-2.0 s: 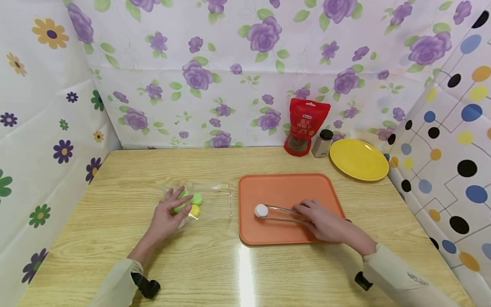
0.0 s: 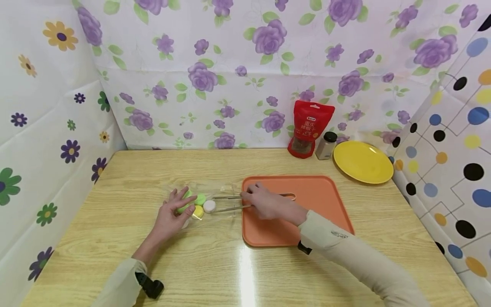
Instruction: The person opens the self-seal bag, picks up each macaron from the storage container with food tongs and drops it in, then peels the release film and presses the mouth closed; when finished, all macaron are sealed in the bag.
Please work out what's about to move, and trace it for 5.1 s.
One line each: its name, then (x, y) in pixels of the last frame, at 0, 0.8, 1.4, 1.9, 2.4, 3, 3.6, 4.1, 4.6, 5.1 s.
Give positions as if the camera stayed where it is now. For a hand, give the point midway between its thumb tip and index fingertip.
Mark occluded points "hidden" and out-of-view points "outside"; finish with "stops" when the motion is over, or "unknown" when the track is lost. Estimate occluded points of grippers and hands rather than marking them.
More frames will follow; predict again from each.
metal food tongs: (252, 201) (355, 210) (374, 226) stops
white macaron: (209, 206) (209, 204) (209, 204) (209, 204) (209, 204) (209, 204) (209, 204) (217, 197) (245, 229) (260, 263)
clear self-seal bag with macarons: (203, 203) (204, 203) (204, 204) (202, 203) (199, 203) (202, 204) (204, 203) (216, 192) (246, 211) (265, 241)
left hand: (194, 202) (194, 202) (194, 202) (192, 201) (191, 201) (181, 187) (216, 180) (193, 164) (204, 188) (230, 219)
right hand: (244, 199) (339, 199) (360, 211) (291, 210) (215, 210) (215, 211) (217, 211) (241, 192) (277, 185) (294, 203)

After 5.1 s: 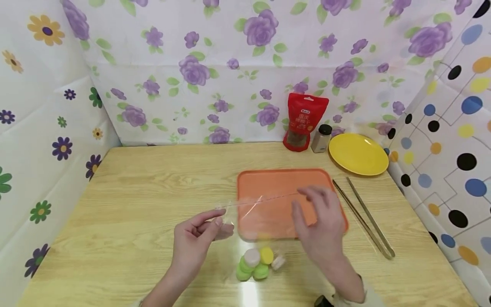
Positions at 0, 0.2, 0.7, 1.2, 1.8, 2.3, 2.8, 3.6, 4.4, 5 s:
white macaron: (252, 257) (252, 258) (250, 258) (251, 258) (249, 253) (251, 250) (248, 251) (244, 247) stops
clear self-seal bag with macarons: (257, 235) (259, 237) (257, 238) (256, 242) (254, 236) (257, 233) (253, 233) (248, 232) (245, 235) (247, 236)
thin clear release film strip: (261, 200) (273, 200) (269, 206) (245, 210) (344, 177) (380, 218) (377, 219) (369, 222) stops
left hand: (221, 213) (227, 215) (227, 219) (229, 219) (214, 211) (216, 210) (214, 208) (207, 204) (201, 214) (208, 217)
right hand: (285, 197) (238, 212) (224, 212) (243, 199) (361, 163) (383, 189) (340, 185) (280, 197) (282, 207) (278, 205)

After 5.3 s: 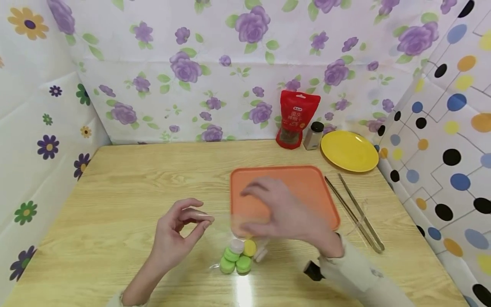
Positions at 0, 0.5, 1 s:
left hand: (204, 212) (209, 225) unknown
right hand: (238, 209) (229, 223) unknown

